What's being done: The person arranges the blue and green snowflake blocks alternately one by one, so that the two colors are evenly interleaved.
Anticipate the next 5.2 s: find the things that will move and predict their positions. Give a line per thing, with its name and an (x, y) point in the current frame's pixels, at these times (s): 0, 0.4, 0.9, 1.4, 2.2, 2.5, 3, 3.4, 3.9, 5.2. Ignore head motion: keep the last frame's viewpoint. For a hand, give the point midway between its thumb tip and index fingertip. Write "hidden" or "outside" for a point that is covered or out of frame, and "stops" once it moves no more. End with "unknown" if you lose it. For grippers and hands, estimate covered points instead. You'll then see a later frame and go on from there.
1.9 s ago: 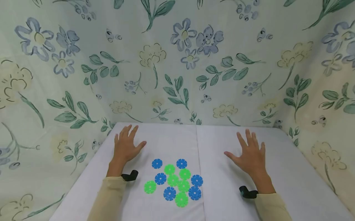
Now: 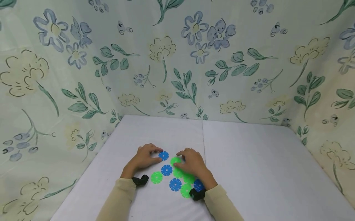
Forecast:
blue snowflake block: (164, 156) (164, 156) (163, 156) (162, 154) (147, 137) (142, 134) (141, 137) stops
left hand: (165, 156) (166, 156) (166, 157) (164, 156) (150, 139) (143, 135) (141, 137) stops

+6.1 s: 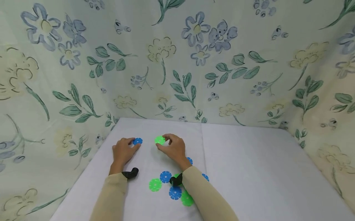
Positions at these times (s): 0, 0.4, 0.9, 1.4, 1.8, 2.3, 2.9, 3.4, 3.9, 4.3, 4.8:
green snowflake block: (160, 141) (155, 138) (150, 141) (148, 142) stops
right hand: (162, 141) (157, 138) (151, 141) (150, 143) (151, 143) (150, 144) (150, 144) (154, 144) (162, 148) (173, 151) (186, 151)

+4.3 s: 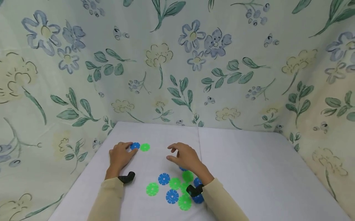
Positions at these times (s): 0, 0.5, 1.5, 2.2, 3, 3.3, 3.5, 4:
right hand: (170, 154) (183, 154) (190, 162) (190, 166) stops

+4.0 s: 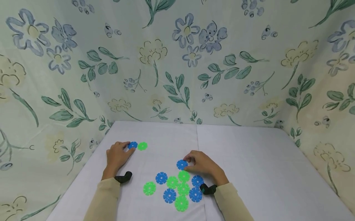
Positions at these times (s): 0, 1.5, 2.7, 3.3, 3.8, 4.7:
blue snowflake block: (182, 165) (181, 165) (176, 155) (168, 142) (161, 139) (156, 145)
right hand: (187, 166) (186, 168) (181, 157) (173, 143) (166, 141) (160, 147)

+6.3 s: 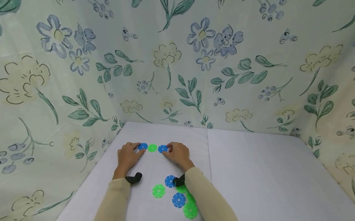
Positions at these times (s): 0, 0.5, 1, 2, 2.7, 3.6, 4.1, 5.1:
right hand: (167, 151) (167, 151) (168, 150) (187, 140) (197, 147) (206, 164) (201, 174) (197, 183)

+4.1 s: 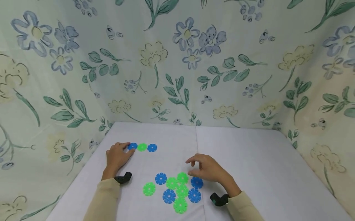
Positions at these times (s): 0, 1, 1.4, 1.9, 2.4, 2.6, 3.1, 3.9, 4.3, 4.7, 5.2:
green snowflake block: (183, 178) (183, 178) (183, 178) (183, 178) (183, 179) (183, 179) (183, 179) (184, 177) (184, 174) (184, 168) (181, 156)
right hand: (190, 169) (187, 178) (186, 179) (185, 180) (186, 180) (185, 180) (186, 180) (187, 180) (187, 176) (187, 170) (184, 158)

